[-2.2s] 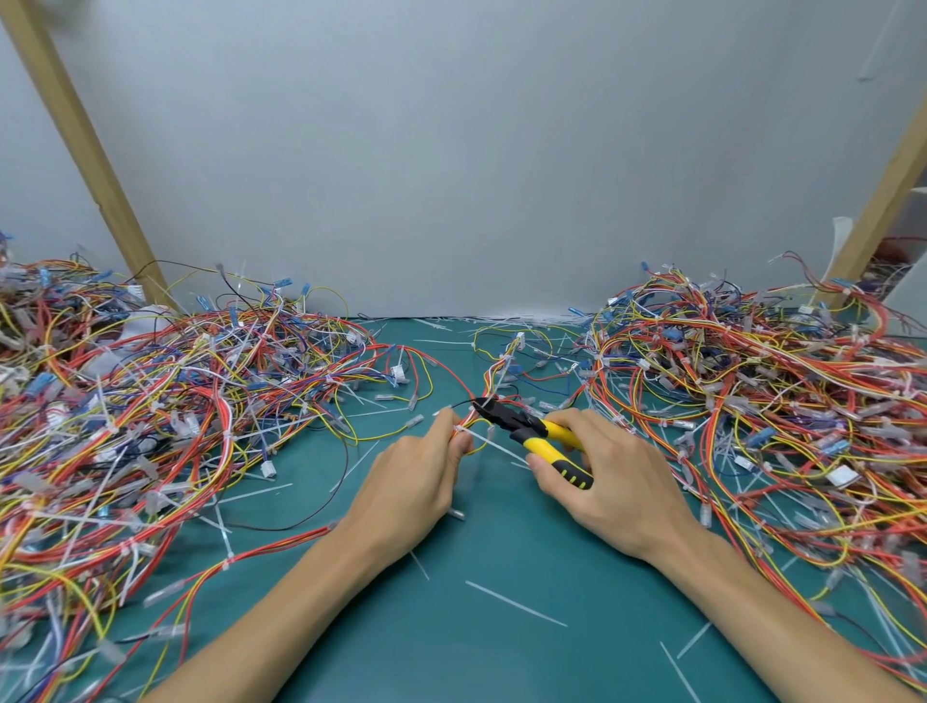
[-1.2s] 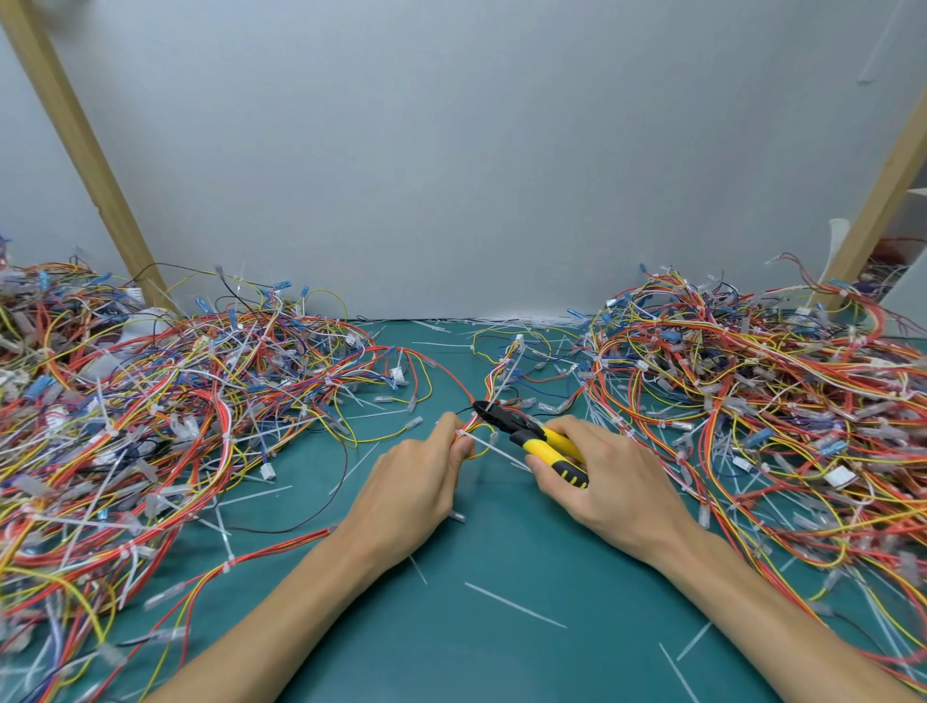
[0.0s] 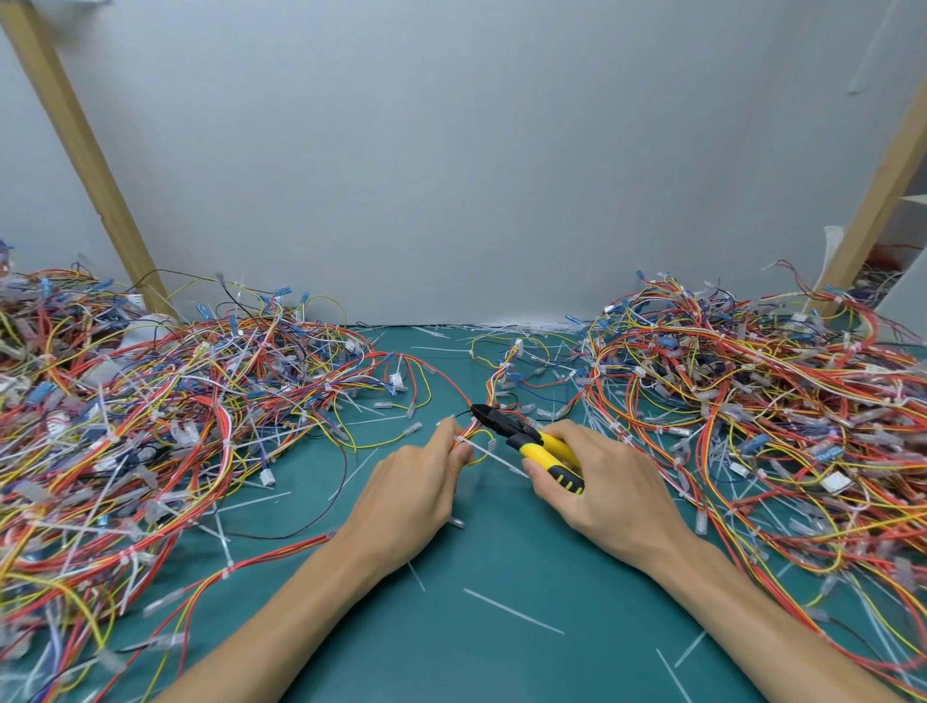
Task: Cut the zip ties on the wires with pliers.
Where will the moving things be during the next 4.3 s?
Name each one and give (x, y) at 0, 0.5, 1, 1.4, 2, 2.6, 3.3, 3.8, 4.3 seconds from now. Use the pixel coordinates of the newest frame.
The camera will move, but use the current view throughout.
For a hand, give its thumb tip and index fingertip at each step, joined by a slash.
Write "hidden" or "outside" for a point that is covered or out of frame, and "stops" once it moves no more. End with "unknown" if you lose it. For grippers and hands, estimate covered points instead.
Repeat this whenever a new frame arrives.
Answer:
yellow and black cutting pliers: (529, 441) (549, 409) (602, 397) (631, 385) (636, 389) (600, 392) (598, 397) (565, 441) (555, 443)
red and yellow zip-tied wire harness: (462, 436) (441, 421) (507, 481) (540, 493) (534, 472) (524, 473) (532, 483) (522, 474) (504, 484)
left hand: (469, 443)/(457, 457) (443, 424)/(447, 443) (536, 444)/(558, 441) (572, 472)/(563, 448) (526, 447)/(509, 455) (517, 441)/(493, 467) (522, 451)/(488, 476) (516, 444)/(491, 459) (494, 436)/(507, 425)
right hand: (526, 464)/(541, 452) (545, 440)/(563, 400) (592, 416)/(596, 401) (623, 394)/(618, 408) (621, 391)/(614, 405) (593, 403)/(594, 405) (591, 411)/(593, 411) (561, 463)/(574, 439) (552, 469)/(567, 432)

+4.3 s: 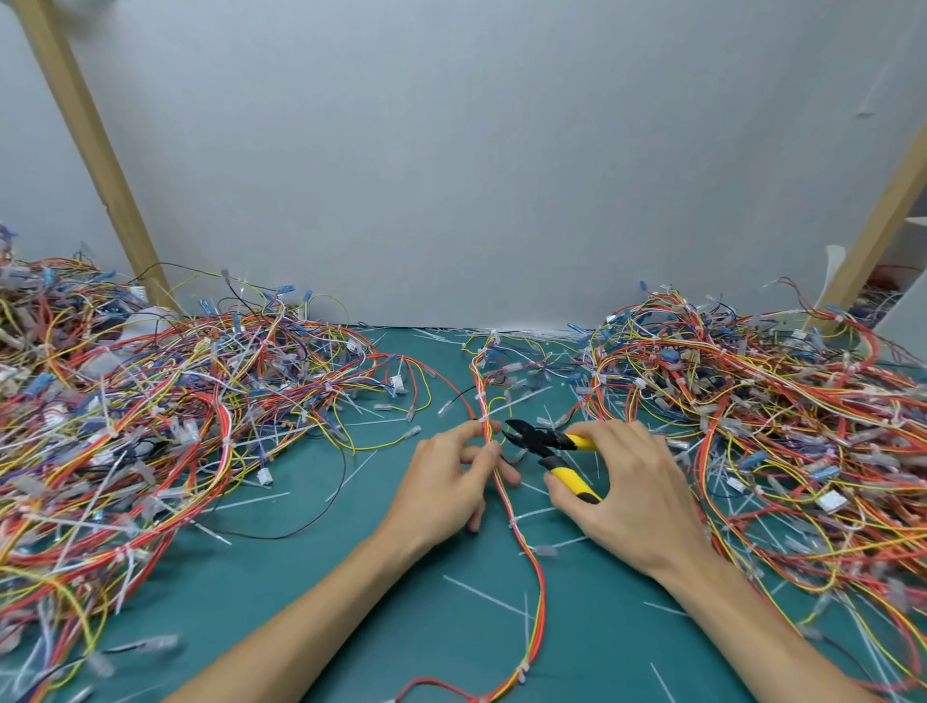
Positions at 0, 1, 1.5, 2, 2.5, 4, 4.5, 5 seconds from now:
red and yellow zip-tied wire harness: (503, 491) (504, 511) (501, 511) (500, 512) (495, 508) (483, 518) stops
left hand: (494, 443)/(507, 433) (518, 466)/(532, 469) (515, 465)/(531, 470) (514, 465)/(525, 476) (512, 447)/(527, 464) (515, 453)/(513, 491) (516, 455)/(516, 494) (516, 456)/(510, 500)
right hand: (552, 479)/(567, 441) (552, 477)/(566, 441) (552, 474)/(566, 440) (550, 478)/(567, 440) (548, 465)/(566, 450) (552, 474)/(574, 466) stops

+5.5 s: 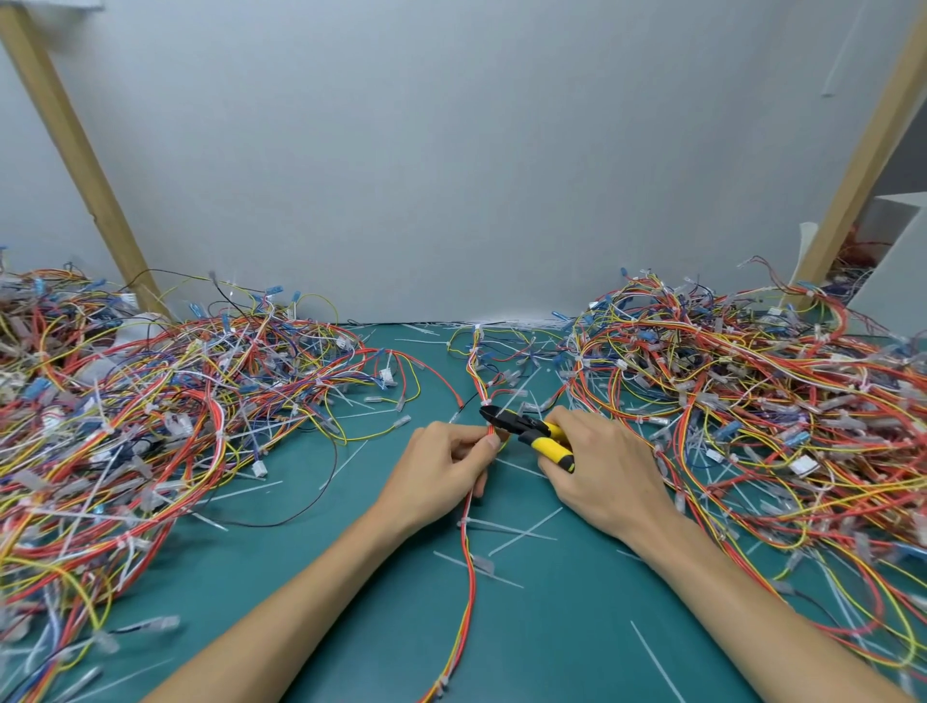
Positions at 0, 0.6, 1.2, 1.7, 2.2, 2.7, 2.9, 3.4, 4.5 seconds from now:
red and yellow zip-tied wire harness: (469, 500) (466, 500) (464, 505) (466, 502) (467, 498) (463, 508) (461, 510) stops
left hand: (498, 434)/(489, 473) (495, 434)/(490, 472) (492, 433)/(485, 473) (497, 436)/(492, 473) (496, 432)/(509, 458) (493, 430)/(507, 453) (493, 430)/(508, 451) (493, 427)/(506, 448) (495, 429)/(500, 460)
right hand: (538, 453)/(554, 442) (534, 449)/(558, 447) (538, 457)/(542, 420) (536, 448)/(558, 447) (540, 448)/(570, 448) (550, 461)/(564, 435) (557, 462)/(570, 434) (568, 461)/(576, 435) (551, 457)/(581, 452)

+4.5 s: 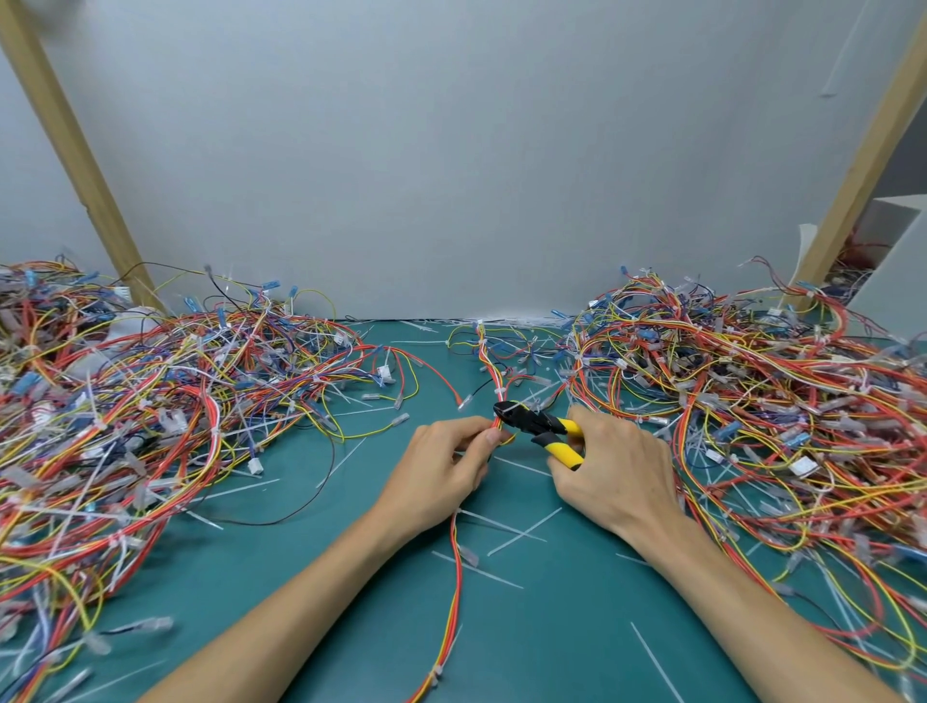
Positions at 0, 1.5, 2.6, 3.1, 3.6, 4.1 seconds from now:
yellow and black cutting pliers: (545, 431) (546, 430) (547, 433) (555, 422) (565, 407) (631, 387)
red and yellow zip-tied wire harness: (455, 513) (454, 512) (455, 513) (458, 509) (482, 487) (490, 485)
left hand: (496, 428)/(500, 459) (493, 430)/(490, 460) (495, 430)/(492, 462) (495, 426)/(503, 456) (494, 424)/(508, 441) (484, 429)/(514, 442)
right hand: (551, 456)/(582, 451) (577, 471)/(586, 456) (570, 465)/(589, 460) (577, 462)/(590, 454) (565, 437)/(585, 425) (594, 407)/(596, 377)

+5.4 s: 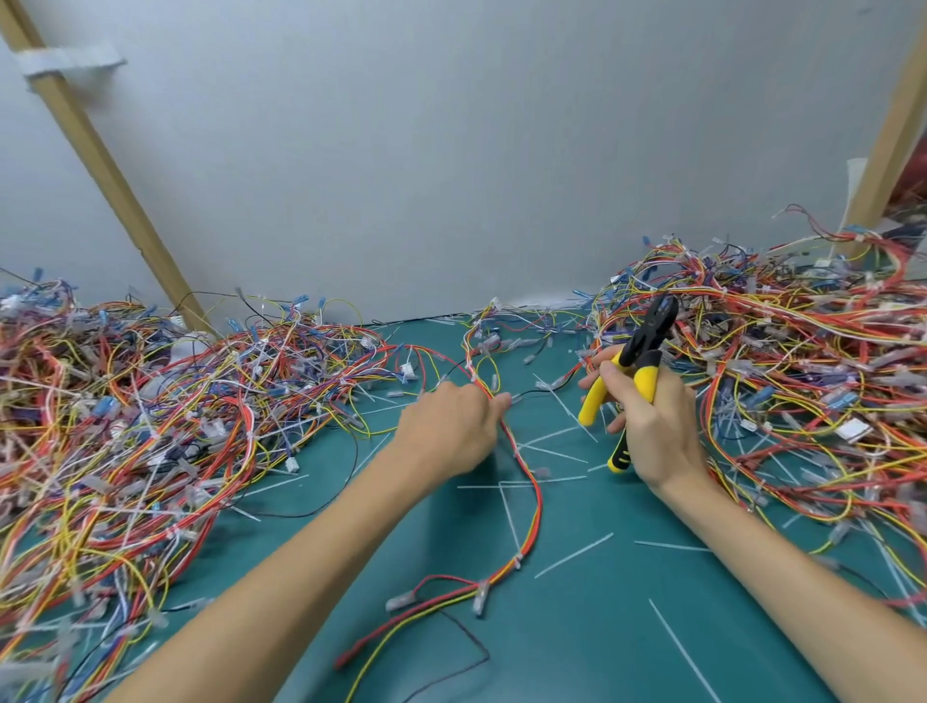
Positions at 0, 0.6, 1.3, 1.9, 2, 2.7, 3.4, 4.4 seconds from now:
yellow and black cutting pliers: (637, 370) (645, 370) (601, 383) (577, 389) (560, 396) (550, 408) (551, 403) (547, 411)
red and yellow zip-tied wire harness: (517, 454) (523, 457) (512, 441) (488, 435) (485, 436) (486, 440) (492, 443) (501, 455)
left hand: (507, 393)/(471, 424) (534, 476)/(543, 457) (506, 398)/(507, 413) (475, 401)/(490, 414) (472, 401)/(486, 415) (481, 413)/(486, 431) (490, 414)/(498, 439) (502, 422)/(509, 450)
right hand: (609, 360)/(593, 362) (617, 358)/(599, 362) (562, 407)/(567, 389) (568, 416)/(580, 401) (569, 427)/(572, 395) (579, 441)/(567, 388) (579, 440)/(566, 384) (573, 443)/(564, 397)

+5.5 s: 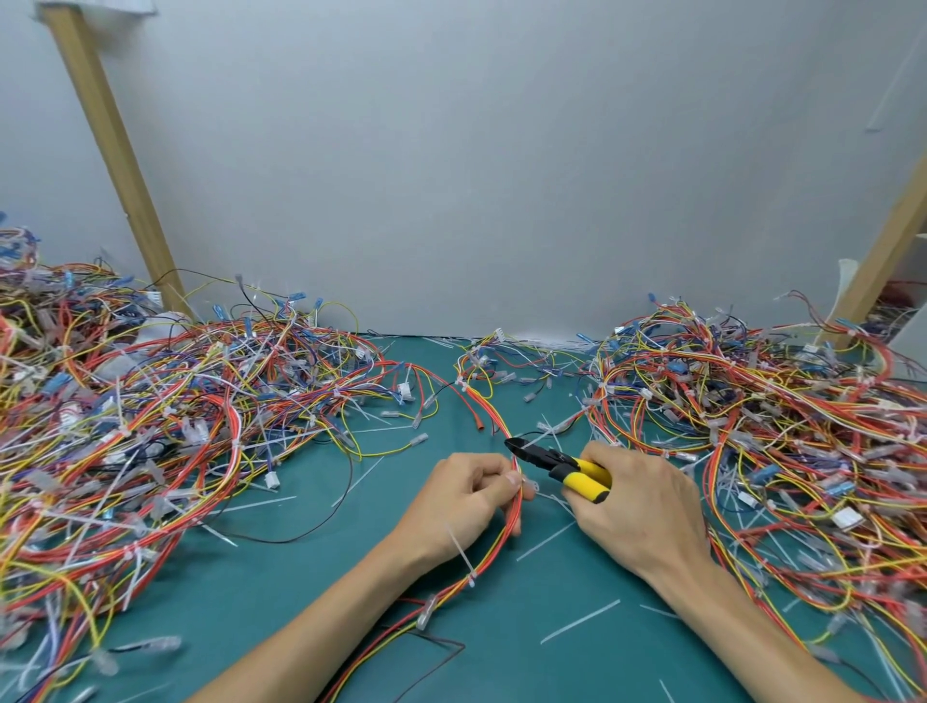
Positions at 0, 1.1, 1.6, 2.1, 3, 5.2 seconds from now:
red and yellow zip-tied wire harness: (514, 502) (513, 501) (512, 501) (511, 502) (522, 515) (528, 523)
right hand: (567, 489)/(597, 490) (575, 495)/(590, 474) (569, 496)/(573, 449) (566, 496)/(571, 450) (586, 498)/(602, 494) (593, 511)/(607, 500)

